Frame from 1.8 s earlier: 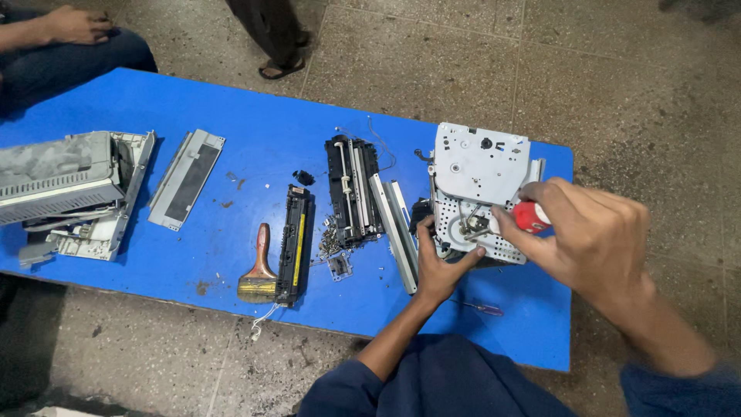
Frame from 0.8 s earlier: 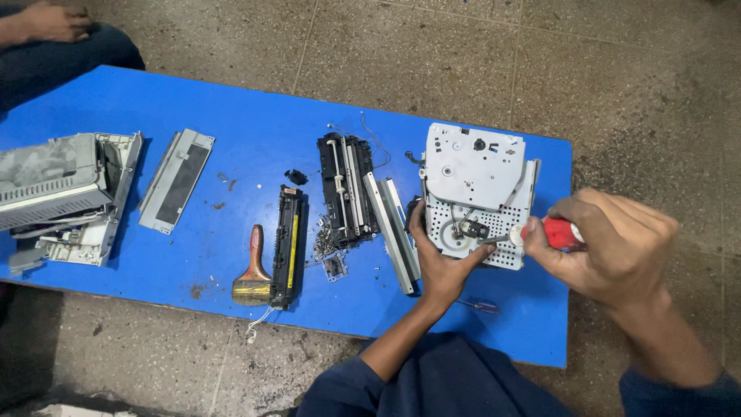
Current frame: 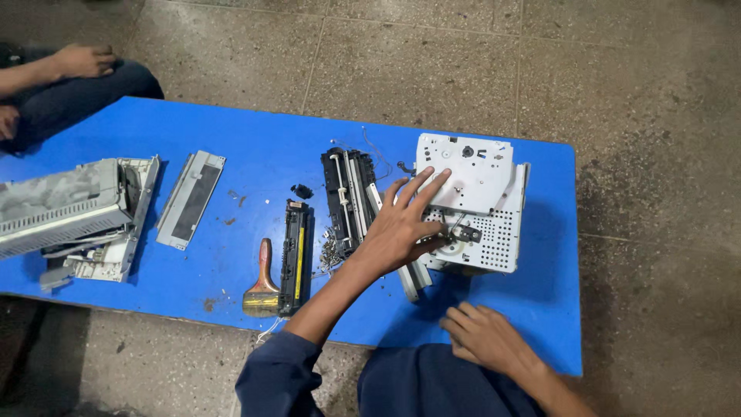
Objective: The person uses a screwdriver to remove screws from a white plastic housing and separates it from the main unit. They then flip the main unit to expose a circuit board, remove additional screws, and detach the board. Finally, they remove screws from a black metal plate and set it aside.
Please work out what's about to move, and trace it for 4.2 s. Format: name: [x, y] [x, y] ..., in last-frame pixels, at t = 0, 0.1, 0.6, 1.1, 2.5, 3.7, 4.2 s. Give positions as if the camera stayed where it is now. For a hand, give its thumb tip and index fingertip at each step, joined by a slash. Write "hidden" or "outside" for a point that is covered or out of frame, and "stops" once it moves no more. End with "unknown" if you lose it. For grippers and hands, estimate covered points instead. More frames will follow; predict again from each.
red-handled screwdriver: hidden hidden hidden [437, 306] [437, 306] [415, 310] [603, 291]
left hand: [442, 246]/[439, 231] [442, 246]/[439, 231] [440, 235]/[449, 226] [452, 232]/[461, 226] [449, 240]/[453, 224] [458, 240]/[461, 218] [479, 269]/[496, 215]
right hand: [453, 343]/[445, 324] [445, 344]/[432, 321] [410, 316]/[399, 311] [476, 256]/[480, 234] [466, 244]/[474, 223] [404, 314]/[403, 305] [591, 287]/[639, 259]

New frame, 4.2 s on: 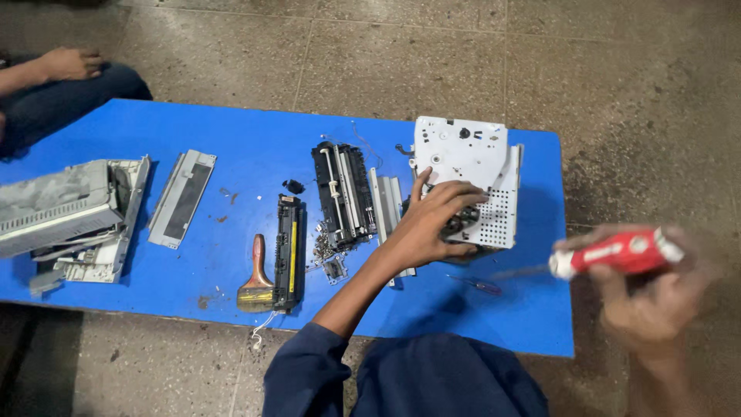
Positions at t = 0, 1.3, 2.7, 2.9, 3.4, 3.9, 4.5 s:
red-handled screwdriver: [585, 258] [527, 173] [509, 204] [503, 220] [504, 228] hidden hidden
printer main unit with white perforated metal plates: [465, 185] [463, 189] [459, 197] [462, 199] [459, 201] [454, 202] [452, 201]
left hand: [469, 254]/[482, 199] [466, 248]/[490, 194] [486, 229]/[485, 215] [495, 230]/[491, 220] [491, 231]/[500, 214] [486, 230]/[492, 215] [477, 232]/[487, 221]
right hand: [576, 260]/[619, 227] [499, 187]/[547, 140] [546, 203]/[501, 196] [526, 209]/[530, 197] [546, 211]/[539, 183] [535, 213]/[527, 195] [522, 229]/[489, 213]

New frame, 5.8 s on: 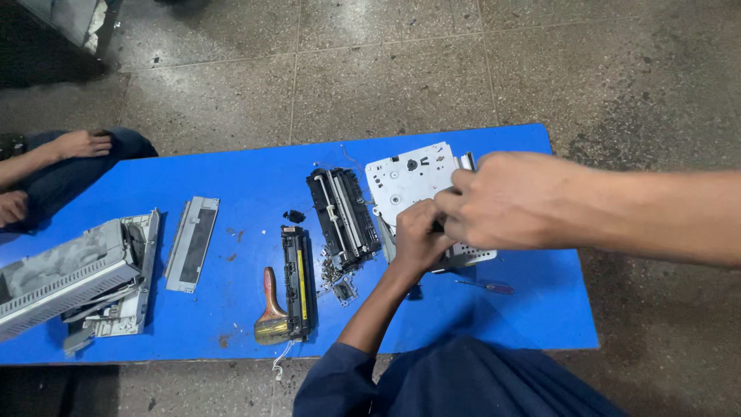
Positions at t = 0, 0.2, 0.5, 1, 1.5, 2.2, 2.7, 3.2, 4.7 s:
red-handled screwdriver: hidden hidden hidden [452, 216] [552, 298] [470, 298] stops
printer main unit with white perforated metal plates: [426, 205] [423, 205] [421, 211] [429, 207] [444, 199] stops
small black solenoid with wires: hidden hidden hidden hidden [456, 231] [456, 231] [459, 225] [488, 216] [484, 214]
left hand: [464, 227]/[451, 209] [442, 244]/[451, 233] [461, 237]/[446, 225] [468, 234]/[449, 226] [423, 305]/[449, 296] [424, 305]/[439, 292] [423, 298]/[428, 293] [402, 255]/[398, 250] [433, 225]/[432, 209]
right hand: [481, 231]/[475, 219] [465, 251]/[459, 236] [466, 231]/[455, 222] [474, 230]/[458, 218] [592, 316]/[572, 283] [485, 282]/[490, 272] [466, 231]/[467, 215] [489, 224]/[489, 210] [487, 221]/[493, 209]

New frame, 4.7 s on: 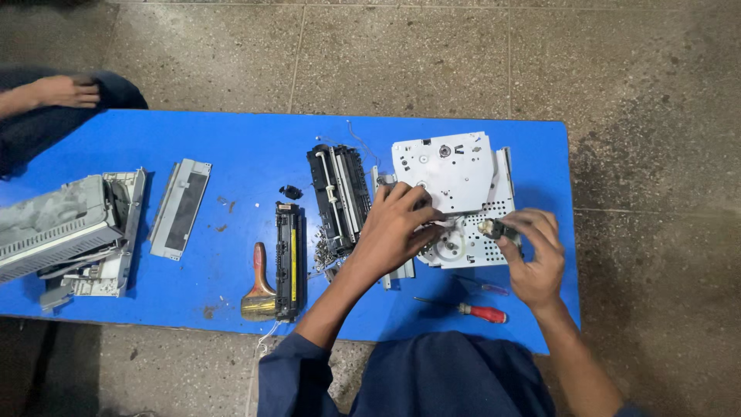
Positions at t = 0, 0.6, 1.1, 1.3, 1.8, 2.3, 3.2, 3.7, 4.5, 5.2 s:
red-handled screwdriver: [470, 310] [470, 310] [470, 310] [467, 310] [556, 339] [527, 295] [507, 276] [507, 265] hidden hidden
printer main unit with white perforated metal plates: [452, 202] [452, 202] [452, 202] [452, 202] [439, 199] [447, 202] [446, 204] [442, 204] [444, 198] [435, 201]
small black solenoid with wires: [494, 229] [474, 233] stops
left hand: [437, 235]/[438, 218] [441, 235]/[436, 228] [437, 248]/[436, 234] [456, 283]/[463, 249] [464, 269]/[456, 236] [473, 283]/[468, 241] [463, 276]/[469, 238] [467, 274]/[465, 244] [467, 266]/[467, 237] [461, 265]/[454, 235]
right hand: [497, 236]/[505, 224] [486, 245]/[486, 226] [483, 320]/[480, 305] [480, 329]/[470, 305] [569, 333]/[578, 302] [515, 248]/[548, 221] [481, 239]/[515, 220] [499, 238]/[522, 215] [531, 251]/[516, 220] [507, 243]/[499, 215]

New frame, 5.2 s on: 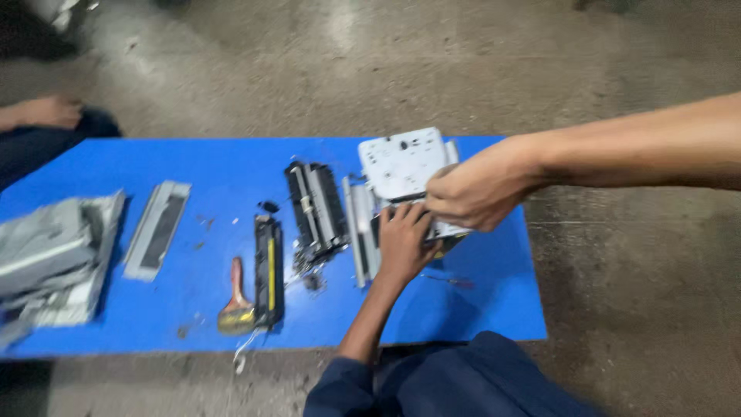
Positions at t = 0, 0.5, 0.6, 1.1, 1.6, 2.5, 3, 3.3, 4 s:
red-handled screwdriver: hidden hidden hidden [462, 201] [494, 189] hidden hidden hidden hidden
left hand: [439, 244]/[431, 216] [431, 220]/[428, 214] [428, 222]/[423, 217] [446, 233]/[444, 224] [457, 227]/[456, 211] [449, 229]/[446, 214] [443, 226]/[441, 213] [431, 241]/[438, 226] [439, 228]/[437, 220]
right hand: [475, 203]/[467, 178] [430, 200]/[437, 179] [444, 201]/[442, 194] [468, 217]/[482, 191] [512, 186]/[488, 194] [494, 203]/[462, 198] [457, 225]/[448, 199] [454, 239]/[435, 227] [461, 252]/[426, 211]

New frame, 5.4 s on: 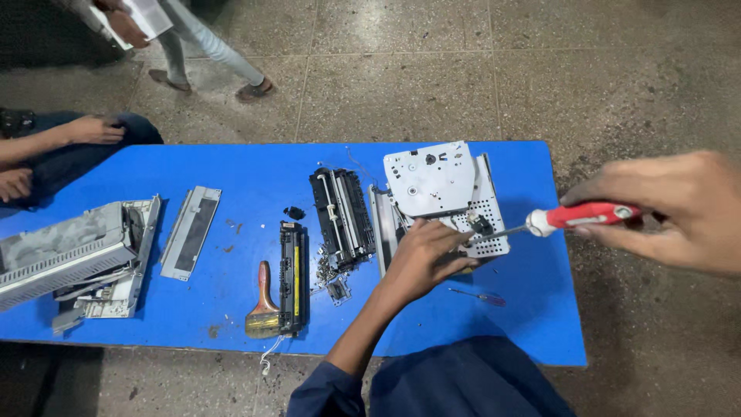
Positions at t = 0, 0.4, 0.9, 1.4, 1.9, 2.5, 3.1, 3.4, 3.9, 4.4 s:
red-handled screwdriver: [559, 219] [544, 328] [460, 305] stops
printer main unit with white perforated metal plates: [442, 205] [434, 203] [434, 203] [432, 195] [434, 184] [429, 181] [428, 177] [426, 172] [431, 170] [430, 165]
small black solenoid with wires: [480, 225] [480, 225] [480, 225] [480, 225] [480, 225] [480, 225] [480, 225] [480, 225] [461, 221] [461, 217]
left hand: [471, 263]/[471, 233] [425, 325]/[425, 324] [412, 296]/[402, 292] [422, 230]/[416, 216] [419, 240]/[419, 219] [422, 243]/[415, 221] [430, 251]/[423, 221] [445, 249]/[419, 218] [443, 251]/[418, 216] [437, 252]/[415, 213]
right hand: [582, 239]/[567, 205] [560, 327]/[554, 309] [468, 305]/[476, 286] [472, 251]/[488, 199] [488, 233]/[492, 211] [452, 266]/[494, 214] [451, 257]/[505, 217] [448, 259]/[499, 217] [468, 257]/[476, 247] [476, 253]/[461, 254]

